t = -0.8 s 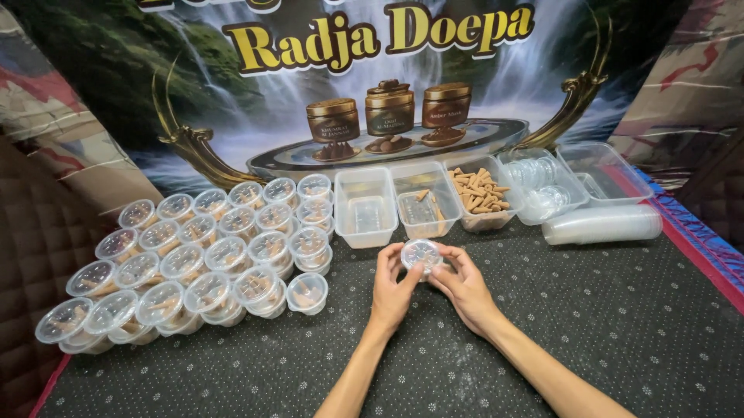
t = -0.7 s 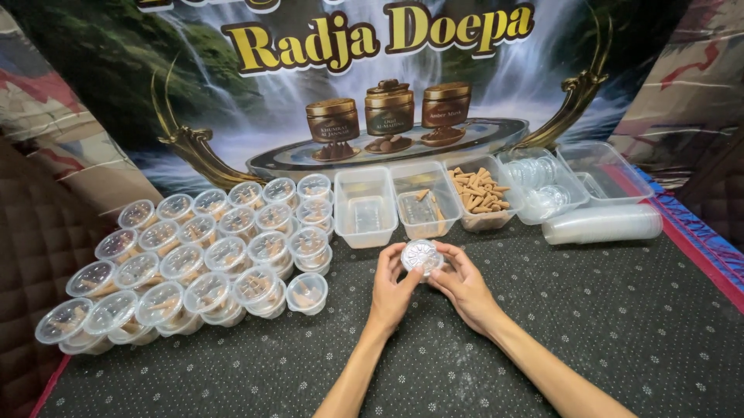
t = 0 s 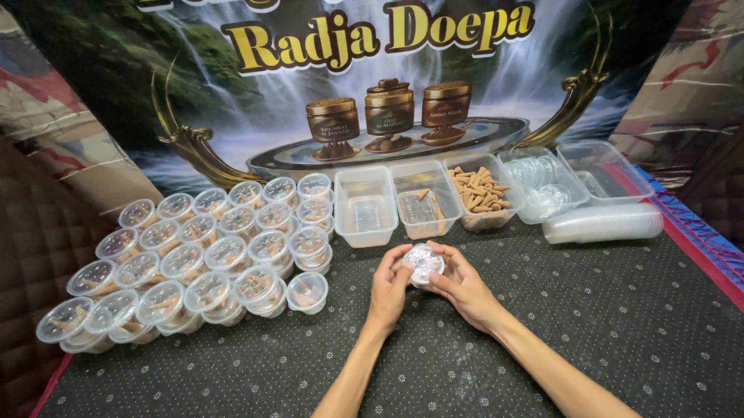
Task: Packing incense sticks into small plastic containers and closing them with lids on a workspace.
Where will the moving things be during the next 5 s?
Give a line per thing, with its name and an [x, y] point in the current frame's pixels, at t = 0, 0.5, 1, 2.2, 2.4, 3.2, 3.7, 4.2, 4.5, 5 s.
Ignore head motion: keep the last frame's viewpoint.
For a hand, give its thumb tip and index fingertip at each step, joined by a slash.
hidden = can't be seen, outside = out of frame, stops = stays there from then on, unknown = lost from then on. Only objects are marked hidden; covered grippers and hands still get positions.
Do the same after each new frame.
left hand: [410, 265]/[411, 245] [413, 265]/[412, 246] [416, 264]/[412, 248] [415, 262]/[409, 252] [414, 257]/[418, 252] [424, 270]/[417, 246] [426, 272]/[420, 249] [421, 266]/[421, 247] [418, 264]/[412, 247] [425, 270]/[414, 243]

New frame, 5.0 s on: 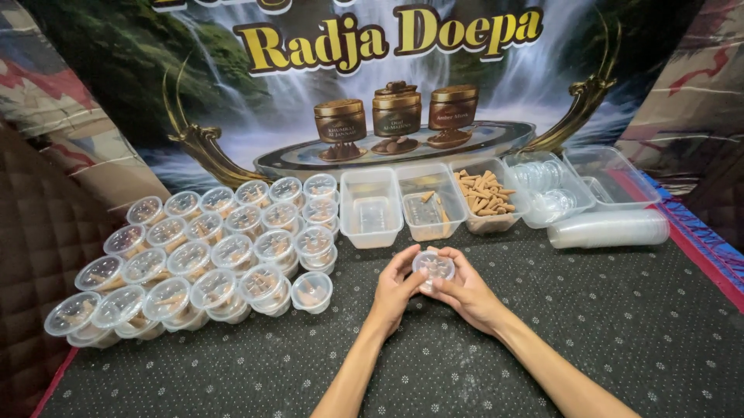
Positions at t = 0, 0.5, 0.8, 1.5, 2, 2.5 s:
small clear plastic cup with lid: [432, 268] [431, 270] [427, 268] [430, 270] [427, 273] [403, 272]
left hand: [429, 272]/[418, 245] [432, 278]/[423, 250] [417, 259]/[417, 248] [418, 261]/[423, 250] [414, 260]/[421, 252] [404, 289]/[397, 258]
right hand: [430, 280]/[435, 255] [426, 284]/[432, 252] [433, 271]/[436, 254] [427, 282]/[433, 254] [423, 284]/[427, 255] [411, 285]/[410, 259]

